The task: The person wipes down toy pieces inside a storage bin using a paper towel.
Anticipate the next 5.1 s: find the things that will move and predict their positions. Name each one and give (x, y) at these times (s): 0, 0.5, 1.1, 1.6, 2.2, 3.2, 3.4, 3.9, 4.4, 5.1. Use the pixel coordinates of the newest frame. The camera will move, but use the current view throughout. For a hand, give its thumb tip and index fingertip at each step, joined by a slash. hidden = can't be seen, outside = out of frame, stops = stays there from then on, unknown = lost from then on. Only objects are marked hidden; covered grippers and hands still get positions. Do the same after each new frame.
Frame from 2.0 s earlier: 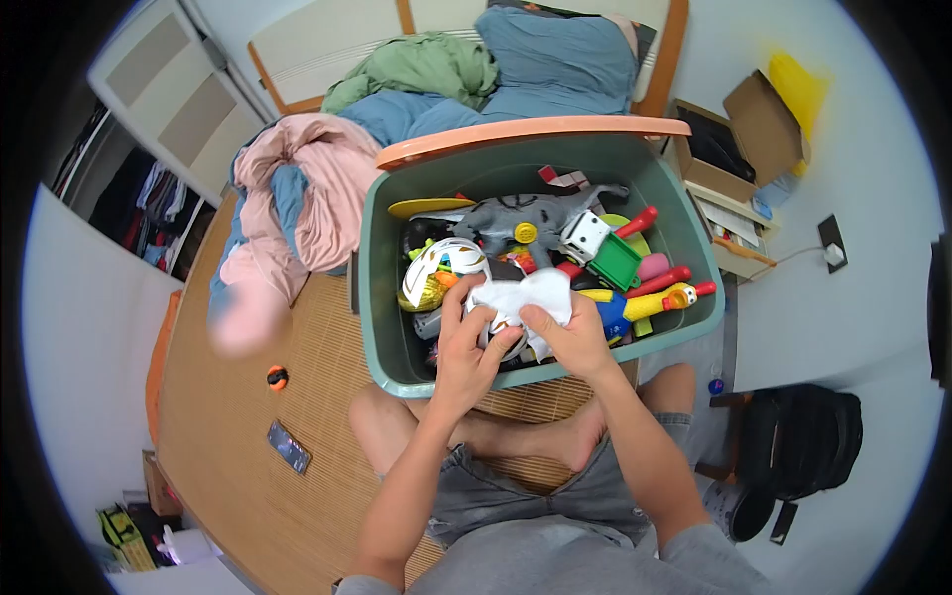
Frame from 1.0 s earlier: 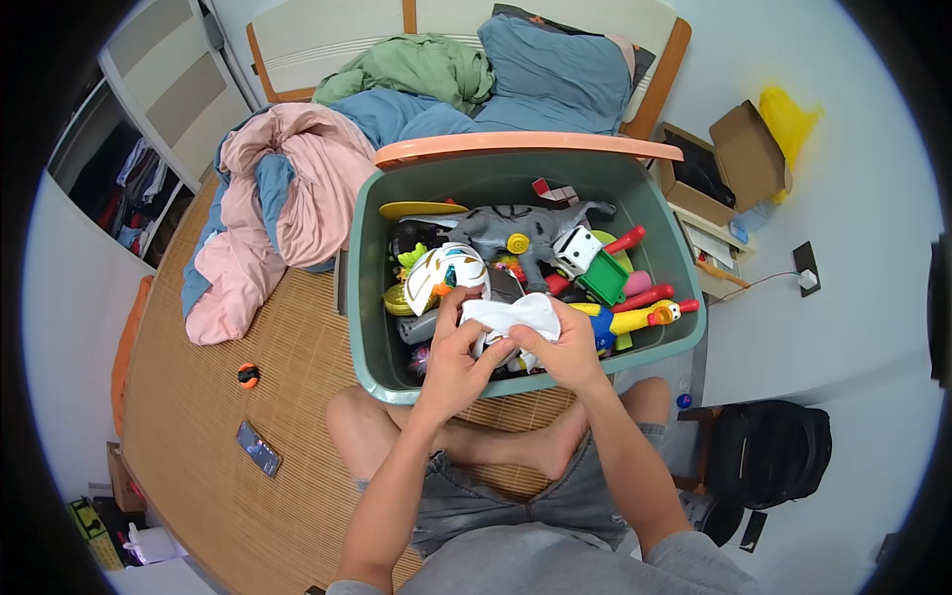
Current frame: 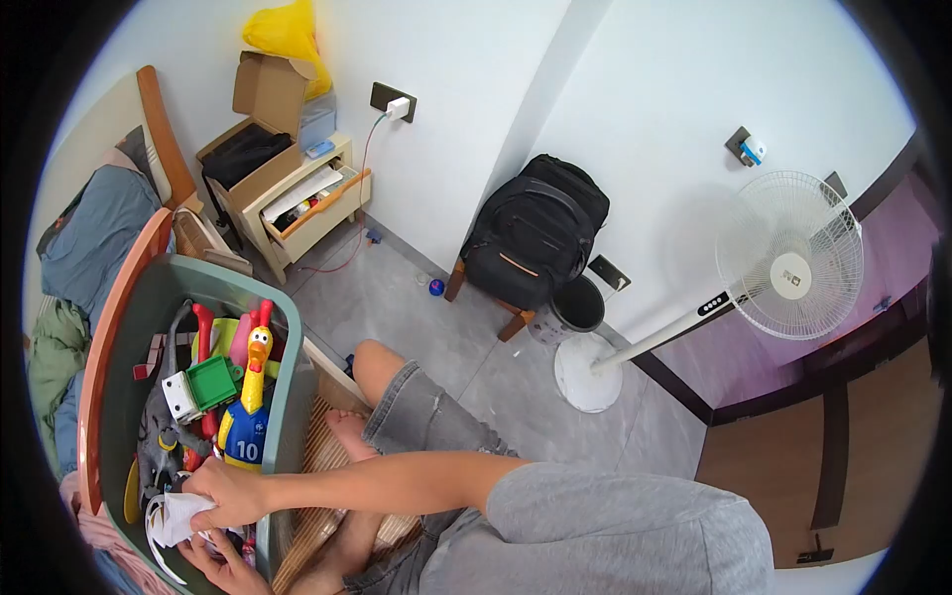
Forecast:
white paper towel: (180, 515) (200, 517) (194, 492) (199, 510) (196, 496) (204, 516) (197, 492) (204, 516) (186, 471) (201, 515)
white and gold toy mask: (173, 533) (181, 531) (186, 530) (184, 534) (186, 534) (185, 539) (186, 534) (185, 539) (187, 542) (190, 549)
left hand: (209, 524)/(203, 523) (225, 530)/(206, 523) (227, 531)/(213, 529) (225, 534)/(216, 531) (223, 534)/(213, 534) (223, 535)/(209, 530) (224, 534)/(212, 531) (222, 534)/(210, 529) (212, 539)/(203, 534) (192, 552)/(188, 543)
right hand: (204, 529)/(207, 508) (213, 529)/(200, 510) (206, 516)/(202, 503) (208, 527)/(201, 510) (207, 517)/(202, 503) (208, 527)/(203, 513) (205, 513)/(202, 503) (208, 524)/(205, 512) (187, 486)/(187, 487) (193, 509)/(182, 496)

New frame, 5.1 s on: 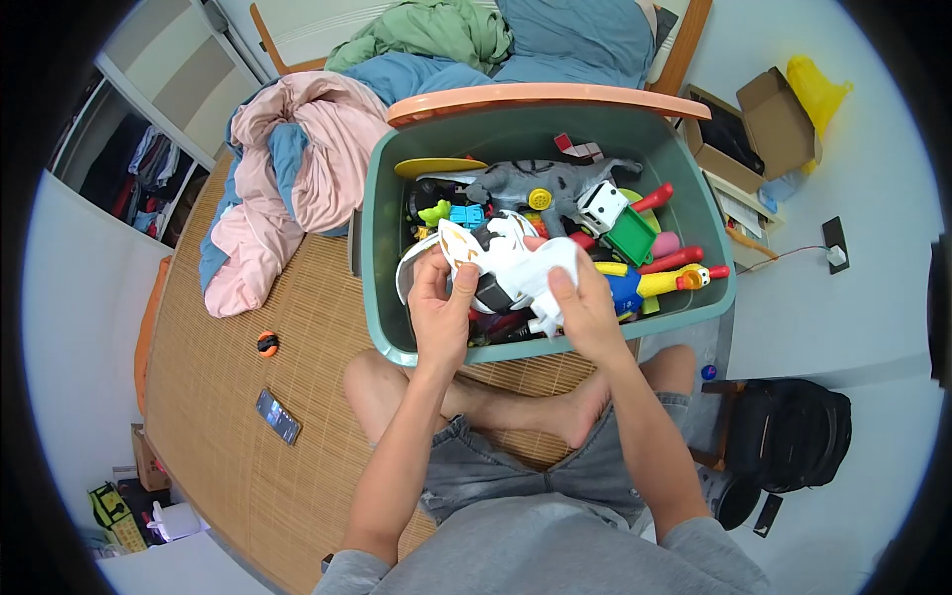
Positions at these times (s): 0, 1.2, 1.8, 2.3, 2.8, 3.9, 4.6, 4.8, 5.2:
white paper towel: (541, 275) (548, 272) (555, 264) (558, 265) (534, 281) (539, 279) (538, 286) (538, 276) (536, 284)
white and gold toy mask: (473, 263) (482, 257) (487, 262) (488, 265) (478, 258) (485, 254) (492, 251) stops
left hand: (470, 267)/(467, 256) (503, 280)/(494, 273) (513, 293)/(499, 273) (513, 293)/(498, 271) (513, 307)/(522, 272) (519, 305)/(517, 279) stops
right hand: (555, 268)/(540, 244) (525, 288)/(545, 241) (535, 278)/(550, 245) (533, 278)/(544, 252) (522, 294)/(538, 268) (529, 283)/(542, 275) (523, 296)/(541, 280) stops

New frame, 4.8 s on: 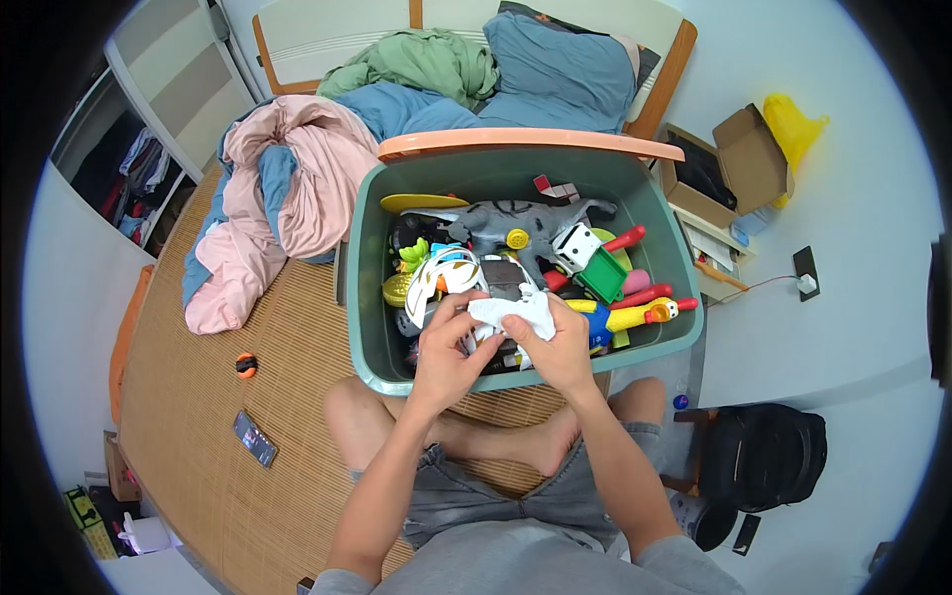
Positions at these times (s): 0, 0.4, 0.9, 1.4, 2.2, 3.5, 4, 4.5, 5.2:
white paper towel: (515, 312) (513, 320) (518, 314) (516, 314) (515, 314) (598, 283) (607, 289) (616, 296) (618, 296)
white and gold toy mask: (473, 286) (474, 286) (472, 285) (472, 284) (471, 283) (539, 265) (534, 274) (529, 283) (529, 286)
left hand: (496, 339)/(494, 315) (495, 339)/(494, 317) (498, 339)/(496, 316) (497, 339)/(495, 316) (497, 340)/(493, 316) (477, 364)/(477, 318) unknown
right hand: (503, 322)/(519, 314) (502, 328)/(518, 317) (504, 320)/(519, 312) (505, 320)/(518, 311) (501, 325)/(515, 314) (585, 283)/(584, 269) unknown

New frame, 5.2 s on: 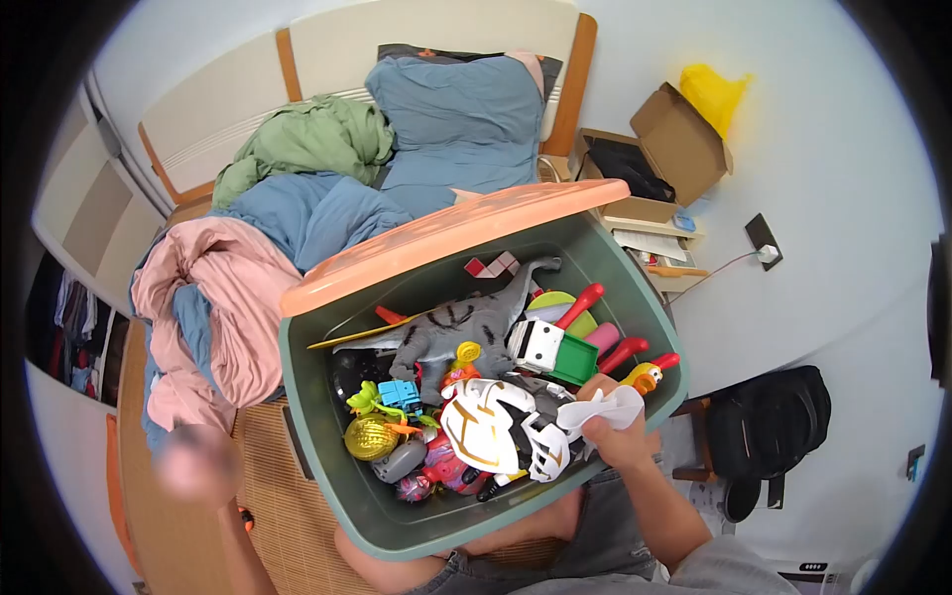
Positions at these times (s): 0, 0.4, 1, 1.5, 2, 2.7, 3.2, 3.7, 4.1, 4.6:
white paper towel: (604, 409) (607, 413) (606, 422) (571, 303) (514, 363) (516, 368) (518, 350) (518, 329) (527, 332) (507, 351)
white and gold toy mask: (504, 427) (506, 428) (507, 430) (514, 369) (476, 417) (477, 419) (474, 404) (453, 386) (493, 407) (471, 413)
left hand: (201, 439)/(205, 446) (247, 301)/(219, 312) (243, 348)/(221, 343) (468, 331)/(442, 295) (506, 412)/(477, 371) (492, 407)/(479, 378) (449, 392)/(439, 361) (359, 357)/(382, 327) (429, 393)/(444, 361) (424, 359)/(440, 379)
right hand: (576, 426)/(586, 410) (574, 434)/(588, 411) (571, 445)/(585, 422) (558, 319)/(540, 320) (499, 381)/(489, 376) (505, 390)/(502, 388) (496, 377)/(493, 347) (507, 386)/(494, 326) (501, 355)/(501, 353) (503, 364)/(502, 338)

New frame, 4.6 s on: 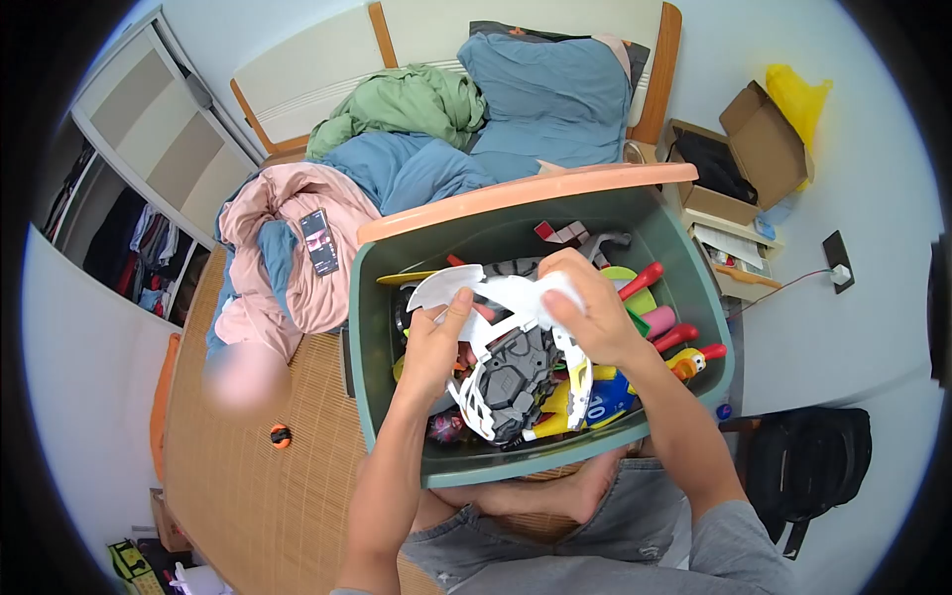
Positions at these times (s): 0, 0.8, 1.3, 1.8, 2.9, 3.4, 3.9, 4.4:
white paper towel: (546, 295) (537, 296) (541, 297) (542, 297) (539, 305) (536, 330) (537, 310) (555, 282)
white and gold toy mask: (503, 350) (519, 357) (515, 356) (515, 357) (516, 359) (497, 345) (499, 340) (519, 334)
left hand: (470, 292)/(485, 316) (493, 305)/(493, 308) (492, 304)/(494, 306) (492, 305)/(494, 306) (496, 309)/(499, 303) (465, 288)/(477, 302) (469, 285)/(478, 295) (500, 314)/(482, 278)
right hand: (540, 307)/(542, 282) (526, 309)/(525, 292) (528, 311)/(523, 294) (528, 314)/(525, 297) (524, 313)/(517, 290) (522, 344)/(523, 316) (519, 330)/(524, 278) (532, 297)/(539, 289)

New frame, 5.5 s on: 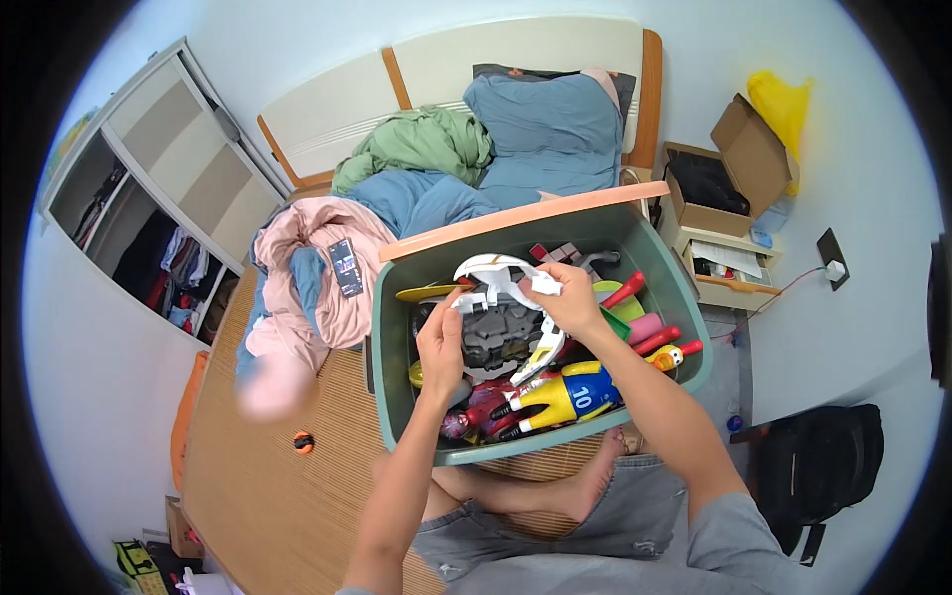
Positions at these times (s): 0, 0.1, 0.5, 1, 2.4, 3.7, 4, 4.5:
white paper towel: (544, 283) (541, 288) (542, 304) (550, 294) (544, 304) (488, 302) (486, 317) (504, 289)
white and gold toy mask: (506, 317) (503, 326) (507, 342) (507, 332) (486, 337) (459, 363) (472, 360) (471, 349)
left hand: (461, 313)/(467, 298) (447, 333)/(452, 321) (456, 371)/(464, 365) (509, 418)/(496, 419) (448, 343)/(447, 318) (456, 329)/(461, 324) (473, 346)/(466, 322) (453, 305)/(472, 284)
right hand: (521, 288)/(526, 284) (517, 292)/(523, 287) (523, 308)/(528, 298) (527, 296)/(535, 291) (516, 303)/(523, 301) (472, 299)/(476, 293) (474, 327)/(470, 308) (493, 286)/(493, 290)

